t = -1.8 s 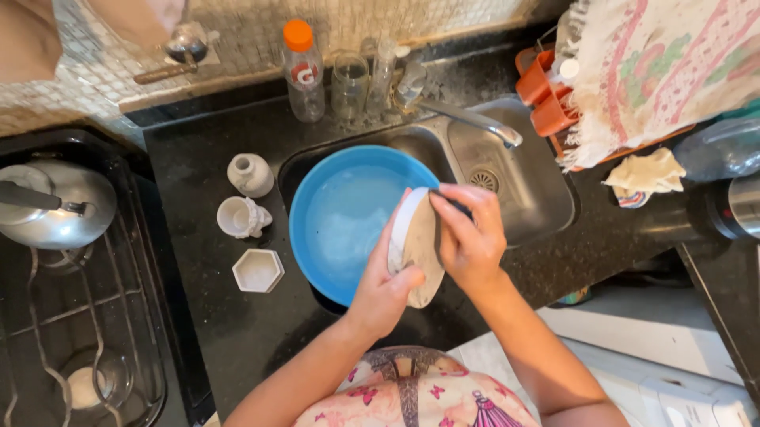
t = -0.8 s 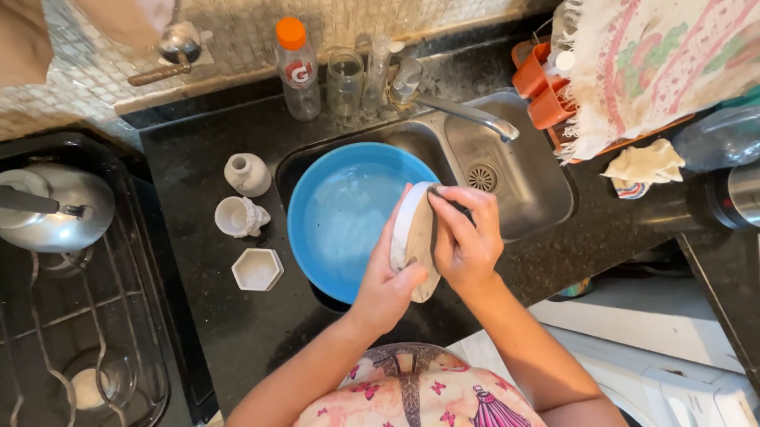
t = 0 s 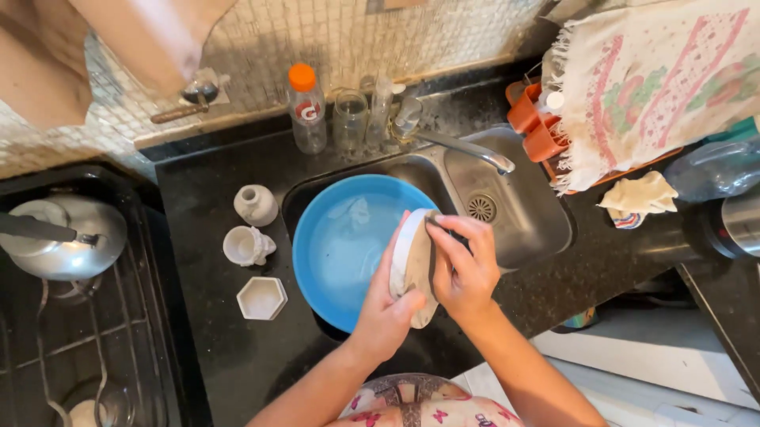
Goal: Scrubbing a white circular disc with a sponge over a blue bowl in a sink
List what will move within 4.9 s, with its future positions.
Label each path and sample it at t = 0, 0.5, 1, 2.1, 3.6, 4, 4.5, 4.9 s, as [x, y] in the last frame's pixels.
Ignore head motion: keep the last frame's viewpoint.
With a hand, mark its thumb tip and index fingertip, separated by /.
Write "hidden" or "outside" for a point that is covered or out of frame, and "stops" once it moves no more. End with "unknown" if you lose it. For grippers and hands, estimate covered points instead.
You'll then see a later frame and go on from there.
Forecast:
white circular disc: [413, 267] [413, 270] [401, 268] [406, 271] [388, 233] [384, 232] [388, 256] [386, 246]
small dark scrubbing pad: [446, 228] [446, 225] [433, 233] [439, 236] [419, 191] [403, 196] [396, 213] [394, 206]
left hand: [419, 296]/[411, 215] [417, 300]/[408, 216] [407, 298]/[395, 215] [407, 311]/[401, 217] [375, 273]/[372, 193] [380, 280]/[369, 189] [381, 308]/[379, 204] [380, 295]/[400, 218]
right hand: [445, 237]/[431, 226] [441, 233]/[429, 222] [426, 243]/[415, 228] [432, 248]/[422, 230] [414, 202]/[414, 198] [397, 205]/[399, 201] [401, 237]/[399, 231] [394, 231]/[383, 207]

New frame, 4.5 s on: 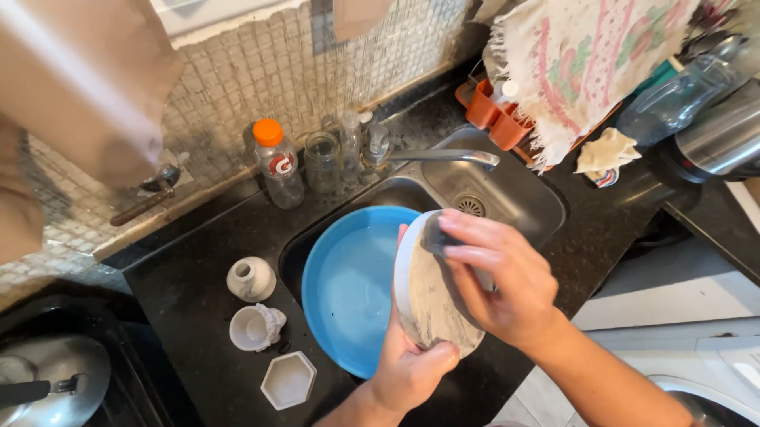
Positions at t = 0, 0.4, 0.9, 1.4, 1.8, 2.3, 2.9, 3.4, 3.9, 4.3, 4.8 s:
white circular disc: [437, 286] [426, 276] [426, 278] [431, 286] [430, 285] [430, 281] [429, 280] [419, 266] [421, 270] [427, 268] [420, 263]
small dark scrubbing pad: [438, 236] [432, 229] [430, 208] [424, 221] [424, 209] [425, 201] [426, 202] [461, 273] [453, 278] [472, 220] [452, 227]
left hand: [452, 347]/[406, 234] [439, 333]/[430, 242] [426, 332]/[428, 251] [424, 346]/[437, 265] [422, 343]/[432, 263] [422, 339]/[429, 266] [417, 337]/[427, 269] [425, 321]/[414, 237] [428, 324]/[420, 234] [433, 322]/[406, 225] [438, 323]/[404, 222]
right hand: [454, 260]/[448, 255] [443, 257]/[420, 234] [442, 239]/[420, 214] [432, 255]/[418, 235] [429, 241]/[417, 223] [424, 233]/[416, 217] [426, 240]/[417, 219] [467, 276]/[481, 285] [463, 287]/[477, 297] [468, 233]/[476, 227] [434, 239]/[425, 228]

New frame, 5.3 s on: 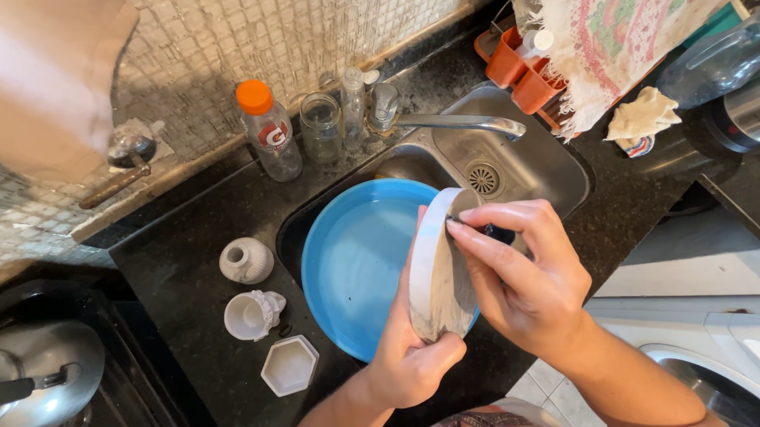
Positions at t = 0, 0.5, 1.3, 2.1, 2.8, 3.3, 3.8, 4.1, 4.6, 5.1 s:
white circular disc: [442, 266] [446, 267] [445, 250] [435, 270] [432, 272] [428, 265] [423, 259] [434, 265] stops
small dark scrubbing pad: [487, 230] [493, 234] [522, 217] [504, 237] [495, 254] [455, 244] [436, 243] [447, 248] [452, 248] [451, 242]
left hand: [456, 335]/[427, 217] [455, 340]/[432, 218] [444, 309]/[428, 215] [443, 321]/[419, 214] [442, 323]/[424, 214] [441, 324]/[417, 211] [441, 321]/[414, 210] [449, 327]/[426, 213] stops
right hand: [468, 240]/[453, 229] [471, 247]/[458, 230] [540, 216]/[502, 184] [507, 245]/[507, 239] [516, 233]/[509, 249] [449, 264]/[455, 251] [438, 258]/[438, 255] [446, 262]/[450, 258] [450, 264]/[455, 257] [448, 259]/[453, 253]

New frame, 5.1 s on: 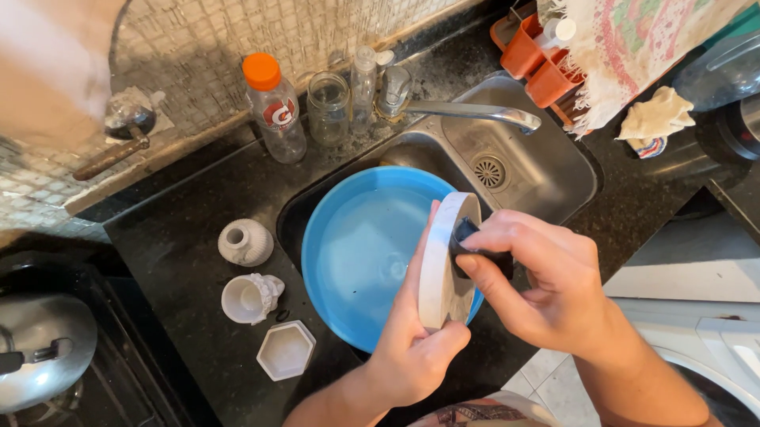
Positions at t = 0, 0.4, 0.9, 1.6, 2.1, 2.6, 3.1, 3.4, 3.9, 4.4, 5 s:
white circular disc: [448, 261] [448, 261] [449, 262] [451, 263] [452, 263] [452, 264] [451, 263] [451, 262] [453, 263] [452, 264] [463, 293]
small dark scrubbing pad: [468, 240] [468, 242] [468, 251] [472, 247] [473, 248] [473, 253] [473, 251] [475, 251] [477, 246] [476, 253] [491, 261]
left hand: [457, 325]/[439, 209] [457, 328]/[439, 212] [459, 329]/[442, 213] [459, 333]/[440, 217] [459, 333]/[445, 216] [458, 332]/[443, 217] [461, 331]/[442, 215] [460, 331]/[442, 215] [462, 333]/[445, 217] [461, 330]/[443, 214] [466, 343]/[474, 224]
right hand: [464, 257]/[469, 251] [469, 262]/[472, 252] [467, 271]/[472, 262] [470, 266]/[473, 259] [472, 265]/[474, 261] [470, 269]/[475, 266] [470, 268]/[475, 262] [471, 269]/[476, 263] [472, 266]/[478, 259] [471, 269]/[476, 265] [480, 264]/[489, 260]

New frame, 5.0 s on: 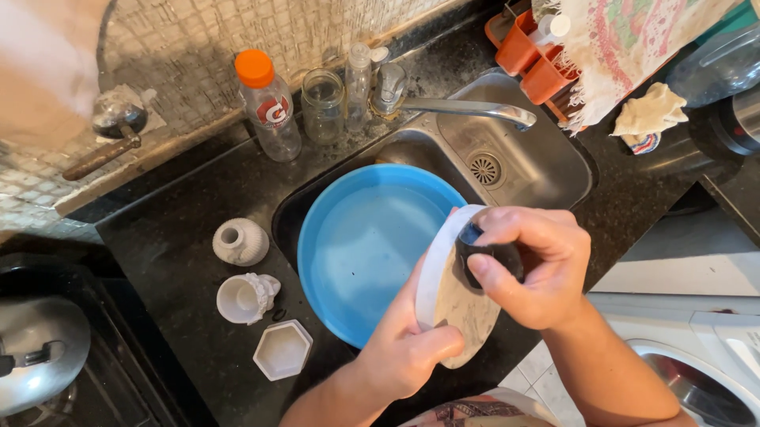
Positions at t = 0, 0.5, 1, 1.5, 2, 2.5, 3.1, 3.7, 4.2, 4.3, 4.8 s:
small dark scrubbing pad: [484, 254] [486, 259] [486, 252] [488, 262] [491, 254] [488, 261] [491, 263] [495, 276] [496, 263] [493, 277] [496, 265]
right hand: [474, 257]/[483, 253] [474, 262]/[481, 256] [476, 255]/[484, 249] [476, 268]/[484, 261] [480, 258]/[486, 249] [474, 266]/[484, 264] [478, 267]/[488, 263] [479, 276]/[487, 274] [481, 266]/[489, 261] [479, 276]/[486, 275] [479, 267]/[488, 265]

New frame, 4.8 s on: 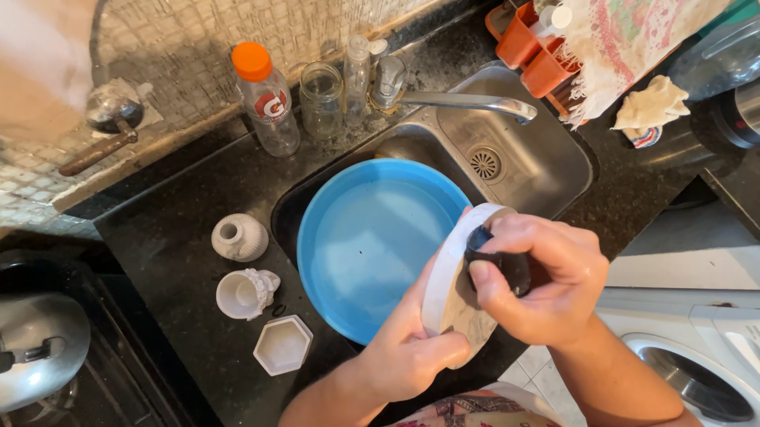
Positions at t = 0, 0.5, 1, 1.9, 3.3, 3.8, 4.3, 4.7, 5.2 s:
white circular disc: [462, 286] [460, 286] [470, 294] [455, 267] [449, 261] stops
small dark scrubbing pad: [495, 259] [493, 272] [539, 221] [485, 269] [480, 256] [478, 252] [470, 271] [480, 249] [470, 253]
left hand: [465, 339]/[472, 217] [461, 340]/[469, 215] [443, 344]/[489, 267] [457, 328]/[449, 211] [453, 323]/[445, 206] [454, 320]/[443, 206] [452, 325]/[445, 203] [451, 326]/[446, 206] [451, 317]/[442, 201]
right hand: [478, 261]/[487, 259] [473, 271]/[487, 277] [520, 253]/[538, 230] [474, 288]/[465, 269] [469, 276]/[455, 254] [467, 269]/[455, 251] [462, 304]/[448, 270] [472, 268]/[454, 248] [465, 271]/[453, 254]

